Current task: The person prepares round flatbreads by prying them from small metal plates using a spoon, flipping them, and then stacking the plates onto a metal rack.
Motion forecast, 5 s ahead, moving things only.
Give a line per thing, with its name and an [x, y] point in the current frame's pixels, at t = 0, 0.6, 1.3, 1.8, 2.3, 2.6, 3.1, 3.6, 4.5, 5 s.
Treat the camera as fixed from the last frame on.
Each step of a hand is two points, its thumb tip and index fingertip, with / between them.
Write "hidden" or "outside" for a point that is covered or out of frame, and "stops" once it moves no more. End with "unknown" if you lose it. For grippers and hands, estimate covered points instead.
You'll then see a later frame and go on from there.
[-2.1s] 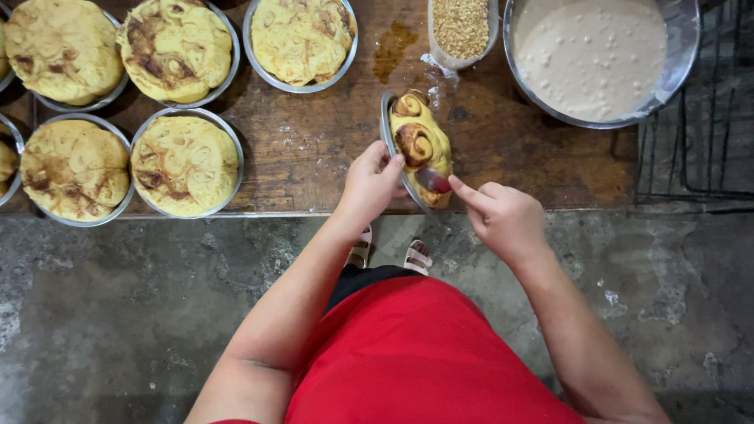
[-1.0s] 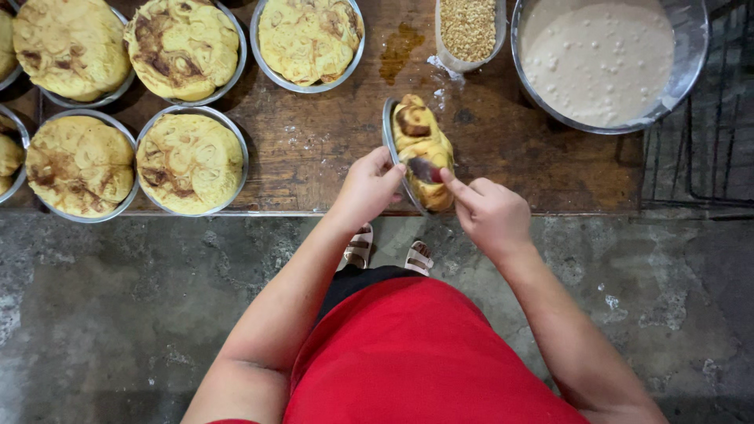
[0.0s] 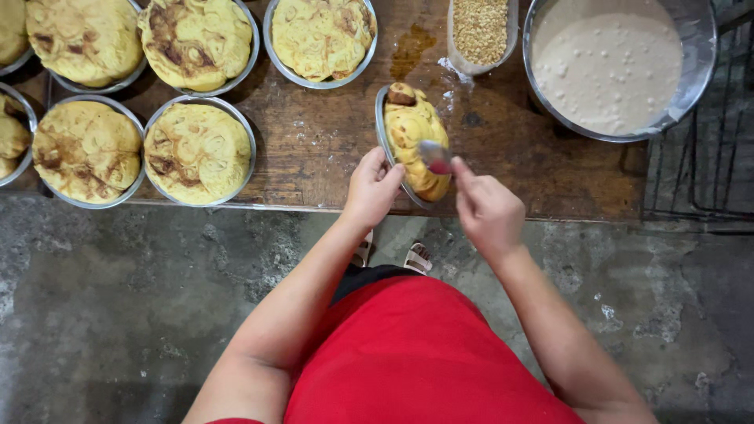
metal spoon: [437, 159] [517, 132] hidden hidden [486, 144] outside hidden hidden [748, 211] [475, 174]
round flatbread with two dark spots: [417, 141] [479, 127] [539, 123] [470, 144] [439, 131] [597, 158] hidden hidden hidden hidden
small round metal plate: [390, 146] [434, 121] [429, 134] [378, 158] [442, 130] [582, 159] hidden hidden hidden hidden
round flatbread with brown swirls: hidden hidden hidden hidden hidden hidden hidden hidden [543, 239] [417, 158]
small round metal plate: hidden hidden hidden hidden hidden hidden hidden hidden [532, 227] [392, 157]
left hand: [404, 166]/[400, 163] [438, 168]/[421, 162] [415, 176]/[404, 175] [337, 189]/[344, 172] [368, 177]/[387, 148] [463, 146]/[493, 117] unknown
right hand: [457, 190]/[447, 160] [462, 185]/[536, 102] [579, 183]/[560, 107] [545, 144]/[493, 115] [485, 163]/[534, 138] outside unknown

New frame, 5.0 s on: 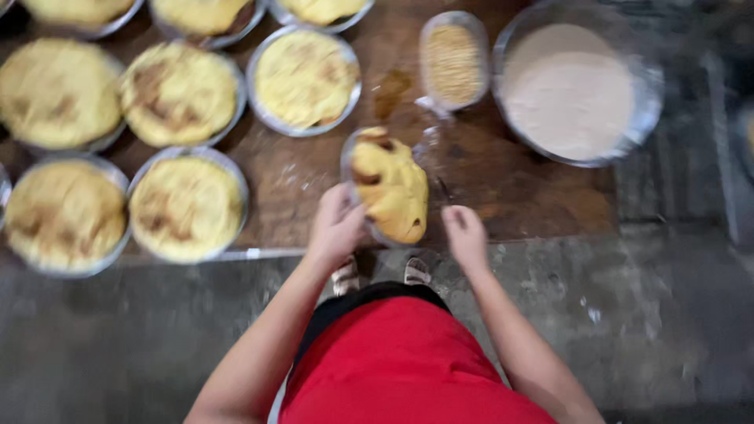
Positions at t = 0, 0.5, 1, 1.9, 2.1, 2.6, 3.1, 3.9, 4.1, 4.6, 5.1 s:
metal spoon: [445, 192] [406, 193] [412, 189] [413, 206] [415, 203] [428, 207] [412, 211] [364, 187] [362, 203] [387, 194] [413, 196]
round flatbread with brown swirls: [391, 186] [402, 184] [401, 178] [406, 180] [407, 180] [409, 181] [406, 179] [368, 184] [374, 183] [395, 177] [410, 177]
small round metal plate: [368, 188] [381, 178] [381, 178] [388, 178] [387, 180] [389, 184] [389, 182] [356, 174] [362, 172] [383, 166] [395, 169]
left hand: [366, 208]/[366, 193] [394, 215]/[385, 205] [393, 208]/[385, 195] [397, 207]/[388, 199] [399, 204]/[389, 201] [395, 196]/[385, 197] [395, 189]/[383, 191] [349, 184]/[346, 185] [354, 180]/[350, 184] [381, 177]/[372, 172] [404, 181]/[402, 177]
right hand: [448, 211]/[449, 212] [436, 213]/[423, 195] [443, 213]/[431, 196] [443, 226]/[429, 209] [444, 224]/[429, 207] [457, 221]/[442, 209] [437, 221]/[423, 210] [386, 209]/[377, 190] [377, 220]/[370, 201] [396, 218]/[389, 201] [430, 215]/[422, 199]

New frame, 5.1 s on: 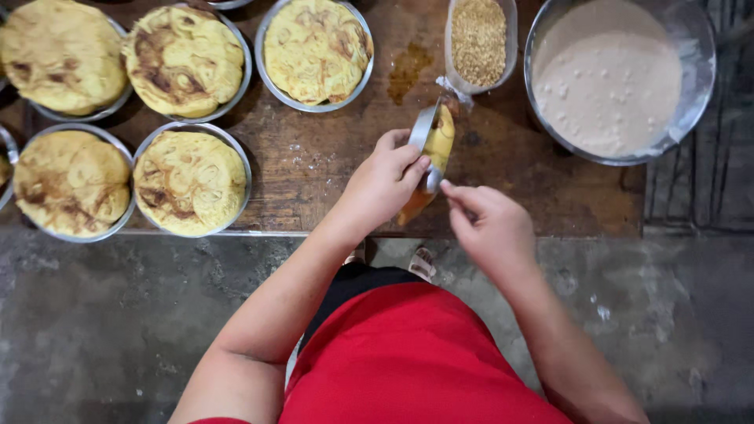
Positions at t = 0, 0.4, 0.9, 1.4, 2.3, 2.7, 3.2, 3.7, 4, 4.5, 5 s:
metal spoon: [435, 180] [427, 193] [423, 185] [425, 192] [429, 169] [428, 174] [421, 185] [430, 172] [427, 173] [420, 189] [433, 167]
left hand: [427, 161]/[425, 155] [429, 154]/[423, 153] [418, 159]/[412, 158] [422, 149]/[412, 152] [420, 162]/[412, 159] [418, 144]/[407, 150] [421, 138]/[411, 144] [421, 155]/[413, 152] [418, 141]/[406, 147] [411, 130]/[405, 131] [421, 156]/[412, 158]
right hand: [451, 204]/[444, 185] [454, 211]/[442, 196] [450, 204]/[436, 186] [451, 214]/[436, 198] [454, 194]/[438, 176] [454, 202]/[439, 184] [449, 203]/[435, 190] [450, 197]/[437, 178] [450, 203]/[438, 186] [445, 210]/[429, 195] [455, 193]/[443, 175]

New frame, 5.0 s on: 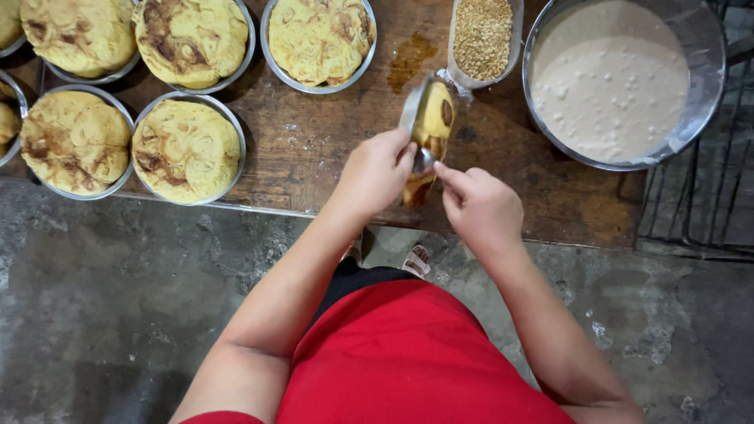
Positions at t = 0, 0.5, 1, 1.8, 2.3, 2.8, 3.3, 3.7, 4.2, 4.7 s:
metal spoon: [424, 160] [409, 177] [413, 168] [421, 151] [408, 162] [412, 171] [418, 146] [423, 140] [419, 160] [424, 149]
round flatbread with brown swirls: [432, 138] [425, 141] [424, 121] [424, 107] [414, 118] [415, 116] [416, 102] [413, 117] [410, 130] [424, 126]
small round metal plate: [410, 130] [401, 137] [399, 115] [399, 98] [387, 115] [391, 114] [391, 97] [387, 116] [389, 137] [391, 120]
left hand: [413, 148]/[405, 149] [407, 128]/[401, 135] [406, 132]/[397, 133] [406, 136]/[399, 136] [391, 120]/[382, 122] [393, 118]/[382, 122] [401, 131]/[393, 133] [393, 124]/[383, 132] [372, 128]/[377, 133] [389, 156]/[385, 166]
right hand: [444, 188]/[434, 169] [433, 199]/[421, 180] [438, 193]/[424, 172] [440, 171]/[428, 157] [433, 188]/[418, 171] [432, 189]/[422, 179] [444, 171]/[428, 154] [455, 172]/[439, 152] [451, 179]/[436, 167] [408, 202]/[456, 124]

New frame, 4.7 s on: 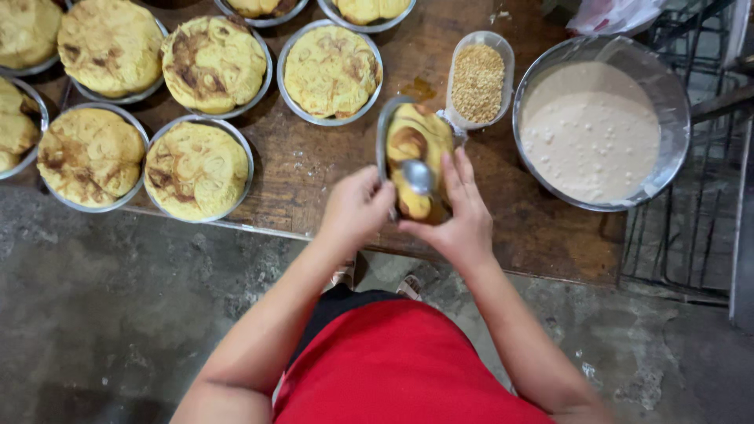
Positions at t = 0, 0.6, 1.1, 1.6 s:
metal spoon: [421, 179] [449, 187] [474, 194] outside
round flatbread with brown swirls: [421, 159] [497, 135] [401, 185] [744, 415]
small round metal plate: [391, 153] [321, 164] [395, 184] [741, 390]
left hand: [388, 185]/[384, 194] [284, 182]/[293, 186] [329, 193]/[349, 183] [602, 296]/[637, 290]
right hand: [404, 227]/[449, 159] [579, 156]/[544, 114] [475, 201]/[489, 189] outside

